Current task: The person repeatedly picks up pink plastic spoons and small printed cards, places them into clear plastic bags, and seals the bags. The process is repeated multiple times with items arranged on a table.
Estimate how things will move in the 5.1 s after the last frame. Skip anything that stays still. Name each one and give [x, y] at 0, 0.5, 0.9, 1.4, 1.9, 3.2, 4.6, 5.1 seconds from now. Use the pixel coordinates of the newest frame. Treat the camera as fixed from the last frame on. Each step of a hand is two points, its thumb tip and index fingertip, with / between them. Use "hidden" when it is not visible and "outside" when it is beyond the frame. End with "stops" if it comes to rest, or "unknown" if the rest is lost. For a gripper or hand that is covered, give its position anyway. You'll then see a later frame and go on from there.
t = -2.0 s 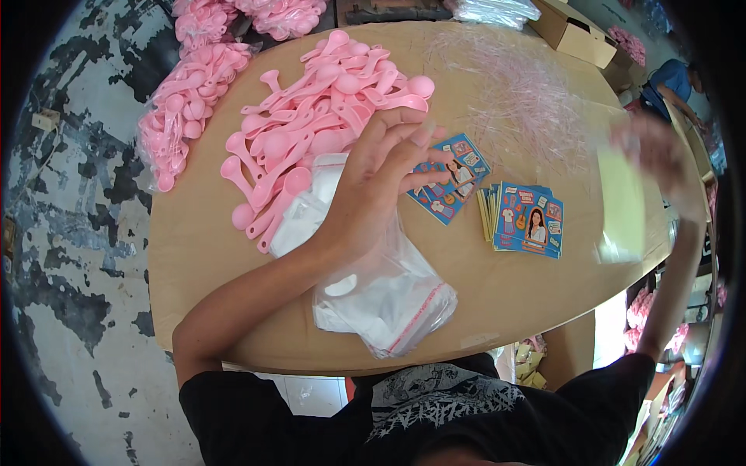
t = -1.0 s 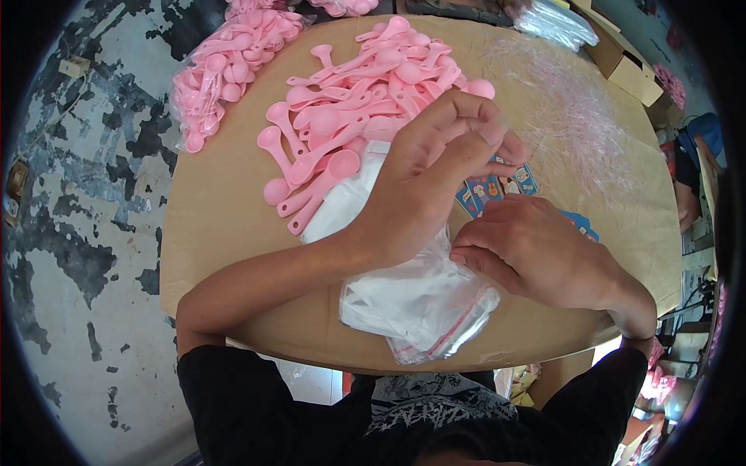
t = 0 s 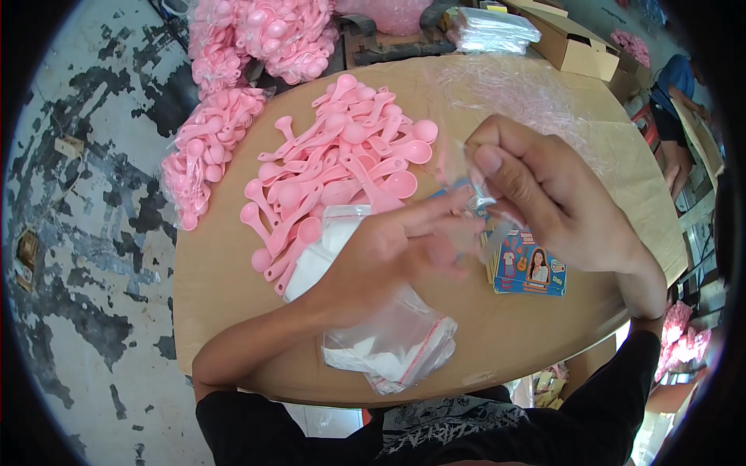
clear plastic bag: [469, 198] [411, 181] [383, 172] [376, 166] [364, 164] [411, 169] [418, 198] [411, 190]
blue printed card with yellow back: [530, 266] [530, 266] [532, 255] [482, 170] [454, 160] [418, 172] [385, 202] [372, 191]
left hand: [454, 243]/[468, 223] [420, 201]/[425, 175] [403, 183]/[419, 168] [391, 167]/[400, 157] [379, 160]/[390, 152] [399, 175]/[418, 177] [441, 223]/[434, 190] [418, 196]/[402, 158]
right hand: [488, 152]/[489, 182] [490, 202]/[496, 185] [526, 247]/[534, 217] [483, 158]/[479, 165] [466, 150]/[450, 152] [447, 189]/[438, 191] [426, 163]/[397, 148] [430, 208]/[420, 187]

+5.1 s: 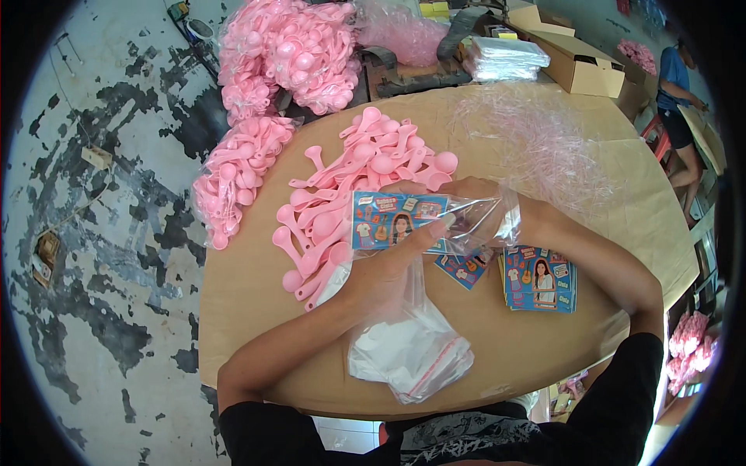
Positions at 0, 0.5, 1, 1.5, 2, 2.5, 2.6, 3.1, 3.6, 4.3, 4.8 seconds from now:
clear plastic bag: [434, 220] [425, 215] [429, 213] [421, 203] [420, 200] [418, 199] [417, 198] [416, 196] [524, 98] [435, 224] [446, 221]
blue printed card with yellow back: [400, 221] [389, 219] [394, 217] [382, 210] [382, 208] [382, 207] [382, 206] [377, 206] [493, 107] [439, 245] [451, 242]
pink plastic spoon: hidden [465, 221] [476, 163] [524, 147] [512, 150] [500, 167] [498, 166] [450, 190] [555, 92] [438, 245] [454, 208]
left hand: [440, 226]/[425, 191] [419, 213]/[408, 180] [418, 206]/[419, 180] [376, 190]/[395, 171] [384, 190]/[393, 162] [393, 193]/[390, 161] [393, 194]/[389, 160] [395, 198]/[398, 172] [382, 183]/[411, 171] [472, 275]/[455, 203] [444, 232]/[452, 200]
right hand: [450, 237]/[441, 217] [472, 203]/[455, 185] [493, 175]/[486, 159] [525, 130]/[528, 138] [528, 118]/[525, 135] [510, 131]/[516, 151] [510, 131]/[515, 151] [474, 168]/[464, 176] [565, 84]/[561, 81] [440, 155]/[414, 118] [452, 150]/[442, 122]

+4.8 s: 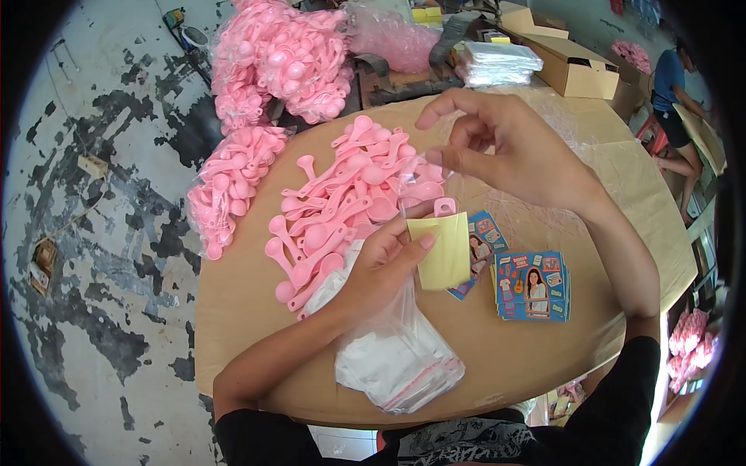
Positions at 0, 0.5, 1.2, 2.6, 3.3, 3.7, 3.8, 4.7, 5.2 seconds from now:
clear plastic bag: [436, 230] [463, 256] [455, 280] [445, 256] [445, 254] [459, 260] [459, 262] [463, 274] [563, 240]
blue printed card with yellow back: [441, 250] [466, 282] [459, 302] [450, 272] [446, 271] [460, 267] [459, 271] [461, 281] [565, 249]
pink plastic spoon: [444, 217] [457, 246] [452, 263] [438, 232] [440, 231] [452, 230] [452, 232] [459, 242] hidden
left hand: [434, 241]/[443, 208] [429, 229]/[445, 215] [426, 234]/[438, 214] [418, 216]/[438, 200] [415, 217]/[437, 205] [433, 234]/[446, 219] [432, 236]/[446, 226] [454, 278]/[436, 254] [422, 222]/[432, 199]
right hand: [439, 159]/[430, 131] [463, 178]/[441, 161] [444, 218]/[449, 208] [451, 225]/[442, 195] [457, 230]/[445, 223] [489, 222]/[474, 222] [496, 229]/[481, 232] [509, 219]/[495, 207] [577, 211]/[555, 183]

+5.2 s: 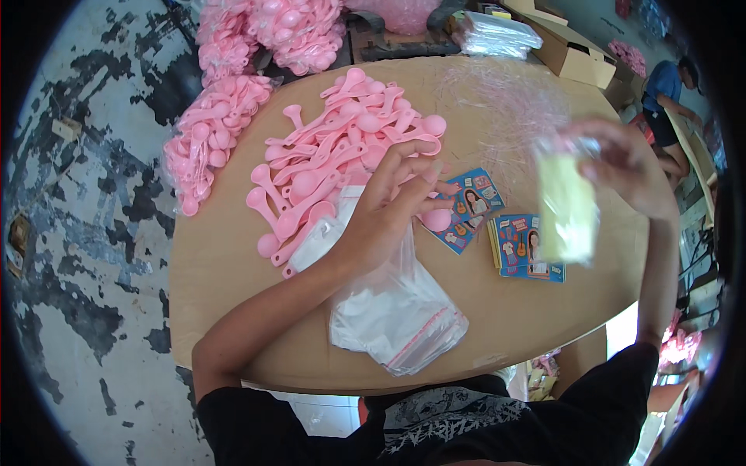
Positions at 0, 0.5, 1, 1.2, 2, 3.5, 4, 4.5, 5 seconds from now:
clear plastic bag: hidden hidden [388, 306] [388, 293] [469, 173] [474, 163] [461, 206] [454, 217] [393, 177]
left hand: [425, 168]/[434, 148] [413, 156]/[436, 168] [406, 153]/[439, 185] [386, 140]/[430, 177] [450, 247]/[445, 229] [432, 192]/[431, 162] [452, 217]/[451, 163] [444, 232]/[445, 214] [381, 144]/[397, 142]
right hand: [581, 174]/[561, 145] [513, 245]/[514, 227] [416, 287]/[433, 275] [418, 273]/[429, 266] [460, 132]/[479, 132] [496, 140]/[491, 139] [501, 196]/[486, 186] [488, 186]/[484, 179] [530, 238]/[532, 209]

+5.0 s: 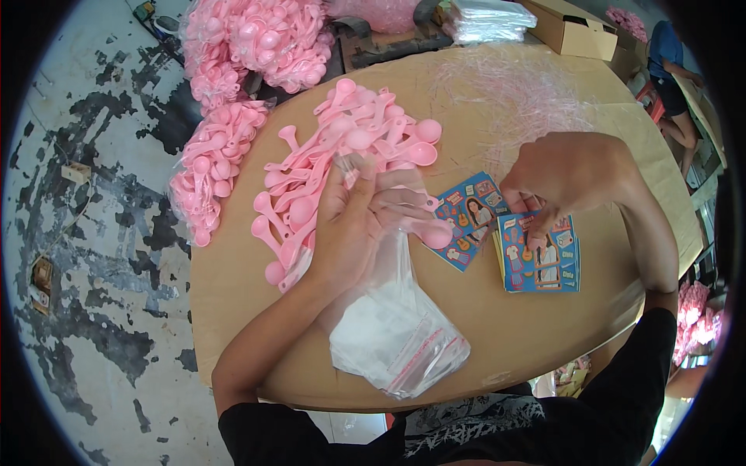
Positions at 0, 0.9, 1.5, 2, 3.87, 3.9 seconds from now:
clear plastic bag: [382, 198] [373, 186] [347, 173] [377, 173] [383, 189] [385, 188]
blue printed card with yellow back: [540, 252] [459, 133] [415, 157] [399, 175] [339, 193] [340, 192]
left hand: [364, 166]/[383, 160] [384, 178]/[390, 162] [353, 158]/[366, 151] [377, 169]/[392, 153] [393, 188]/[374, 146] [394, 190]/[374, 146]
right hand: [538, 246]/[539, 211] [468, 139]/[463, 134] [435, 172]/[422, 164] [429, 185]/[419, 186] [452, 207]/[429, 199] [451, 202]/[429, 194]

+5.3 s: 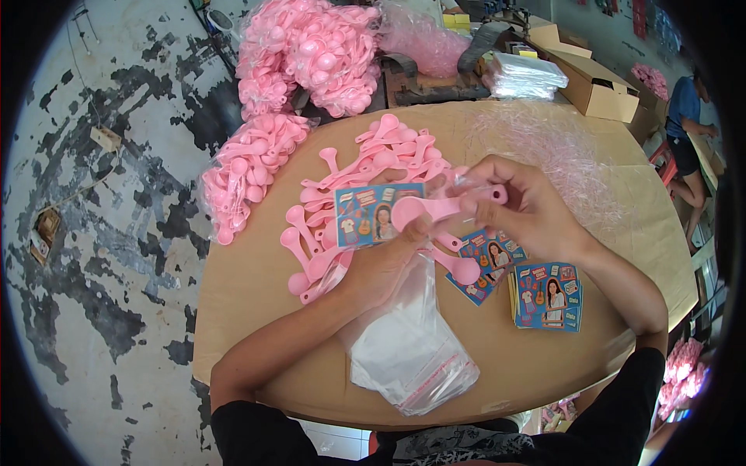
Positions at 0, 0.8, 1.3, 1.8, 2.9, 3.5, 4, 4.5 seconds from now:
clear plastic bag: [414, 210] [501, 232] [436, 223] [456, 237] [470, 275] [469, 272] [465, 240] [447, 242]
blue printed card with yellow back: [379, 214] [492, 257] [446, 258] [459, 274] [479, 302] [477, 296] [476, 274] [457, 272]
pink plastic spoon: [446, 206] [499, 231] [454, 219] [469, 229] [482, 257] [476, 252] [476, 236] [456, 226]
left hand: [413, 211]/[416, 179] [410, 211]/[428, 183] [463, 260]/[463, 216] [441, 239]/[463, 221] [431, 226]/[448, 214] [437, 230]/[454, 226] [437, 220]/[449, 199] [427, 207]/[446, 197]
right hand: [468, 197]/[460, 192] [535, 177]/[523, 143] [447, 128]/[434, 83] [473, 179]/[452, 147] [460, 211]/[451, 197] [482, 147]/[488, 145] [544, 99]/[527, 87] [462, 227]/[455, 221]

